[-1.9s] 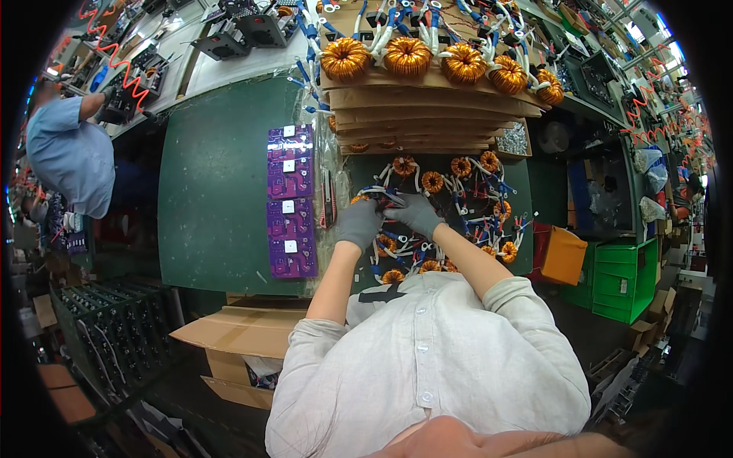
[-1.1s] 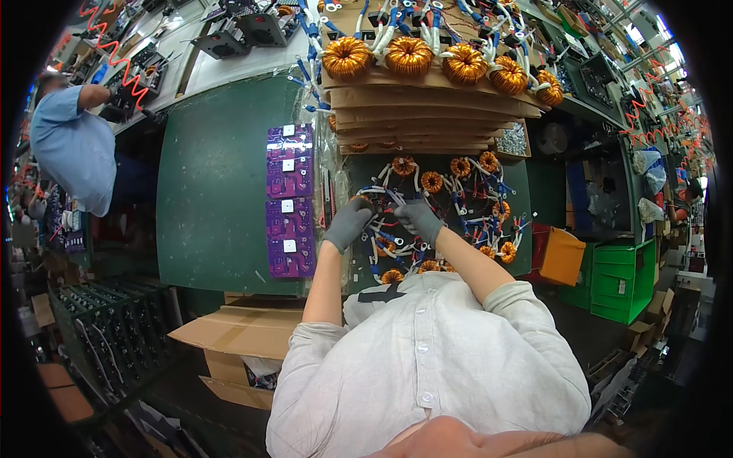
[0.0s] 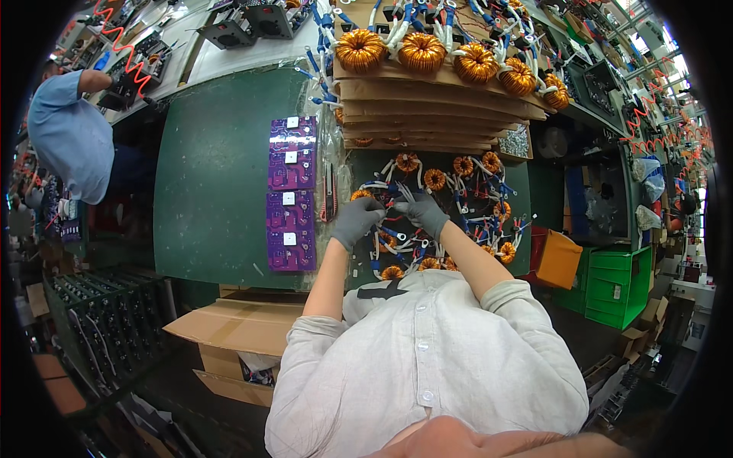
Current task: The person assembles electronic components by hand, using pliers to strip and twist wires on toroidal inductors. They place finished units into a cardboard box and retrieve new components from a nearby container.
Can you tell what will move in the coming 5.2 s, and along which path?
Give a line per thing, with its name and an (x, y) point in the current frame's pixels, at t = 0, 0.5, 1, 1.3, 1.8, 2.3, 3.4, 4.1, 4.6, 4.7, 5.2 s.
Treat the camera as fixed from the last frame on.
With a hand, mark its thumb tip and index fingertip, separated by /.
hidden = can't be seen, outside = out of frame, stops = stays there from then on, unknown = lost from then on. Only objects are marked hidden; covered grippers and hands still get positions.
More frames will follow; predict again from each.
thin metal hand tool: (405, 194) (397, 202) (439, 199) (440, 208) (442, 202) (444, 197) (415, 174) (409, 167) (416, 165) stops
copper toroidal inductor with leads: (361, 198) (360, 199) (365, 206) (368, 210) (373, 218) stops
copper toroidal inductor with leads: (407, 161) (407, 161) (405, 164) (388, 178) (391, 180) (398, 177) (404, 173) (397, 173) stops
left hand: (381, 213)/(380, 211) (390, 213)/(386, 197) (395, 188)/(387, 187) (379, 208)/(370, 206) (375, 204)/(381, 202) (389, 181)/(390, 174) (400, 186)/(394, 171) (396, 185)/(395, 187) (396, 185)/(399, 181) (397, 185)/(399, 182) (404, 181)/(399, 174)
right hand: (396, 205)/(394, 204) (390, 212)/(389, 207) (436, 202)/(434, 204) (437, 210)/(433, 211) (395, 245)/(396, 241) (438, 201)/(440, 196) (410, 179)/(415, 182) (398, 178)/(406, 176) (410, 170)/(407, 172) stops

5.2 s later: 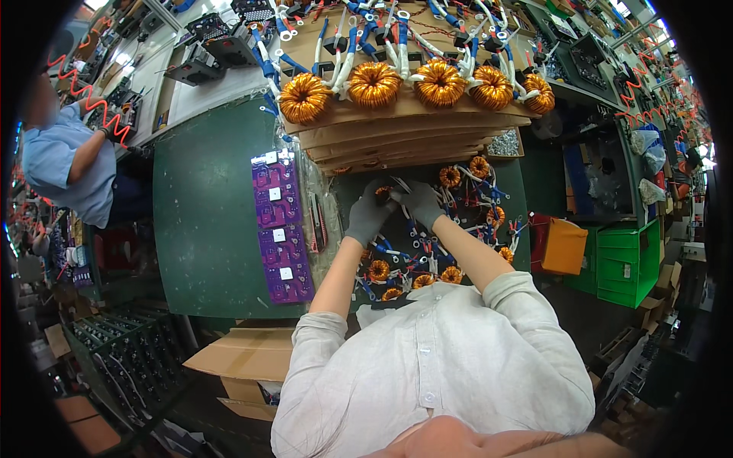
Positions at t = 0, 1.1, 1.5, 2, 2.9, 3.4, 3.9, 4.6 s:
thin metal hand tool: (401, 184) (456, 218) (447, 207) (439, 193) (429, 182) (427, 185) (432, 186) (440, 183)
left hand: (391, 200)/(385, 193) (419, 222)/(430, 206) (412, 204)/(421, 180) (423, 206)/(424, 192) (414, 198)/(408, 186) (414, 200)/(409, 192) (417, 212)/(419, 206) (420, 209)/(420, 203)
right hand: (393, 194)/(397, 191) (457, 223)/(455, 223) (451, 213)/(446, 212) (444, 200)/(444, 199) (427, 193)/(430, 192) (423, 195)/(427, 193) (422, 199)/(425, 194) (433, 192)/(432, 192)

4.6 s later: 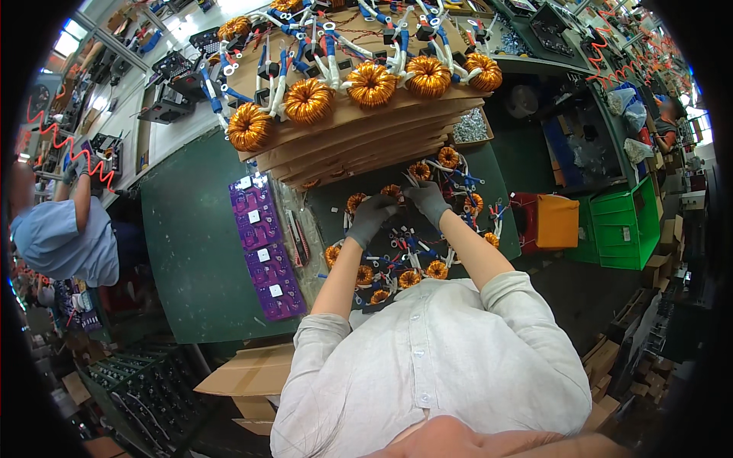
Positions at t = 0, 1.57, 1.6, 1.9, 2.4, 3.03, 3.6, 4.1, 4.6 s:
thin metal hand tool: (411, 180) (459, 199) (457, 199) (458, 204) (455, 192) (441, 189) (441, 189) (443, 190) (454, 188)
copper toroidal inductor with leads: (419, 172) (419, 172) (419, 172) (417, 172) (422, 184) stops
left hand: (394, 209)/(394, 204) (419, 204)/(413, 202) (422, 202)/(419, 199) (423, 200)/(424, 196) (430, 203)/(428, 192) (441, 202)/(431, 196) (428, 201)/(425, 191) (428, 205)/(422, 201) (431, 203)/(434, 199)
right hand: (405, 190)/(405, 191) (459, 203)/(453, 204) (459, 205)/(454, 205) (459, 207)/(458, 208) (448, 200)/(448, 198) (439, 198)/(441, 193) (438, 195)/(441, 193) (432, 196)/(436, 195) (443, 194)/(443, 195)

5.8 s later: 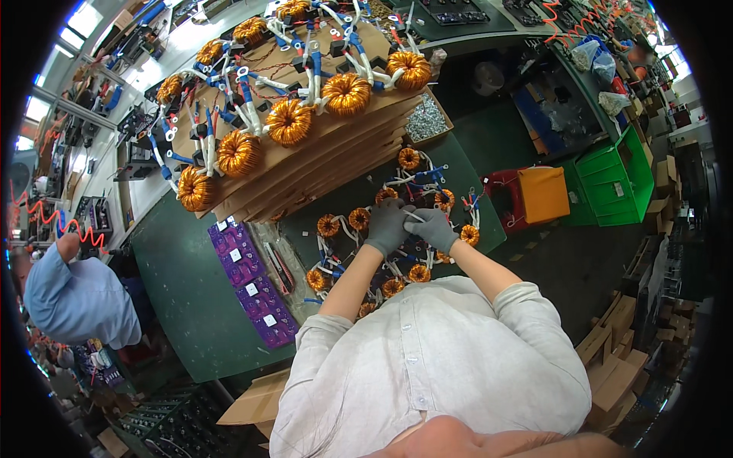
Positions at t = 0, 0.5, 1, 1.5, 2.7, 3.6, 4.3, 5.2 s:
thin metal hand tool: (412, 215) (457, 192) (454, 197) (465, 190) (392, 227) (400, 224) (401, 224) (467, 197)
copper toroidal inductor with leads: (408, 158) (408, 158) (406, 159) (354, 206) (362, 223) stops
left hand: (410, 219)/(410, 211) (418, 205)/(414, 196) (408, 179)/(408, 178) (347, 192)/(343, 185) (391, 249)/(381, 237) (383, 249)/(386, 244) (386, 248)/(385, 250) (429, 210)/(433, 199)
right hand: (407, 225)/(407, 222) (455, 195)/(450, 198) (451, 201)/(446, 205) (462, 194)/(454, 196) (393, 241)/(394, 236) (394, 234)/(392, 235) (393, 233)/(393, 234) (461, 203)/(453, 207)

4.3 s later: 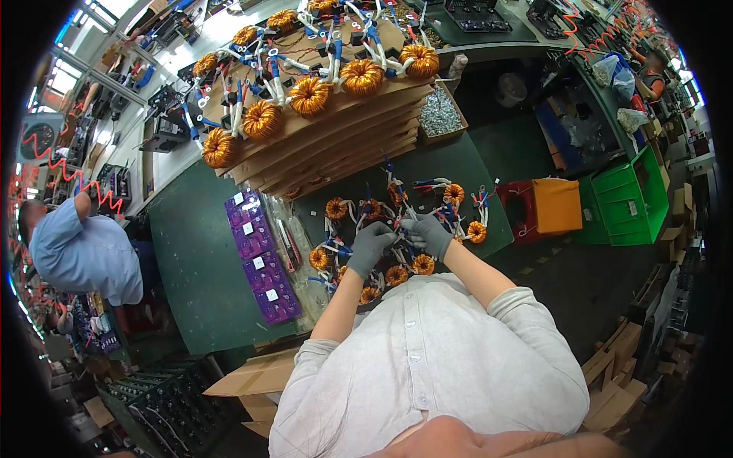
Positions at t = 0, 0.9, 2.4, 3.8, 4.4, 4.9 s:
thin metal hand tool: (410, 213) (476, 193) (480, 194) (404, 201) (394, 206) (397, 201)
copper toroidal inductor with leads: (396, 194) (396, 194) (396, 194) (385, 211) stops
copper toroidal inductor with leads: (454, 194) (454, 194) hidden (415, 193) stops
left hand: (393, 236)/(392, 238) (438, 202)/(443, 192) (383, 266)/(379, 242) (386, 225)/(383, 214) stops
right hand: (401, 221)/(402, 223) (469, 198)/(462, 202) (479, 196)/(474, 197) (405, 216)/(409, 213) (396, 218)/(398, 214) (398, 215)/(400, 214)

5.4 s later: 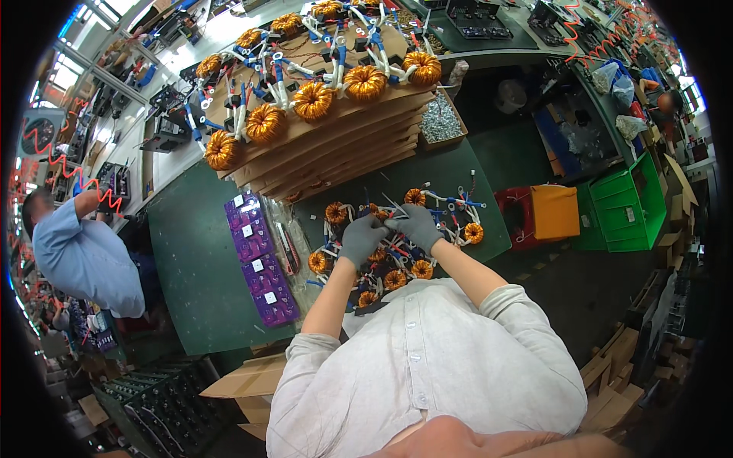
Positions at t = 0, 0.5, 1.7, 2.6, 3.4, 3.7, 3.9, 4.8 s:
thin metal hand tool: (395, 206) (397, 204) (401, 202) hidden (476, 154) (427, 207) (394, 273) hidden
copper toroidal inductor with leads: (317, 262) (317, 262) (317, 262) (320, 255) (380, 219) (378, 226) stops
copper toroidal inductor with leads: (336, 213) (336, 213) (336, 213) (336, 213) (372, 179) stops
copper toroidal inductor with leads: (376, 253) (376, 253) (376, 253) (376, 253) (431, 212) stops
copper toroidal inductor with leads: (381, 214) (385, 214) (384, 215) (379, 218) (415, 186) stops
copper toroidal inductor with leads: (415, 198) (415, 198) (415, 198) (415, 198) (431, 167) stops
copper toroidal inductor with leads: (473, 232) (473, 232) (473, 232) (468, 225) (467, 161) stops
copper toroidal inductor with leads: (450, 253) (450, 253) (450, 253) (450, 253) (494, 201) (496, 202) (496, 202) hidden
copper toroidal inductor with leads: (421, 269) (421, 269) (421, 269) (421, 269) (480, 230) (482, 231) hidden hidden
copper toroidal inductor with leads: (394, 281) (394, 281) (394, 281) (394, 281) (458, 246) (462, 246) hidden hidden
copper toroidal inductor with leads: (368, 300) (368, 300) (368, 300) (368, 300) (435, 267) (436, 268) (436, 268) hidden
copper toroidal inductor with leads: (350, 279) (350, 279) hidden (345, 275) (418, 234) stops
left hand: (386, 231)/(380, 230) (385, 226)/(387, 220) (393, 223)/(388, 214) (352, 266)/(337, 255) (403, 221)/(393, 217) (408, 249)/(397, 243) (410, 276)/(399, 270) (293, 376)/(280, 376)
right hand: (388, 222)/(395, 219) (395, 212)/(393, 217) (397, 215)/(397, 215) (476, 234)/(475, 223) (476, 161)/(468, 154) (446, 210)/(435, 206) (410, 274)/(399, 268) (353, 315)/(346, 308)

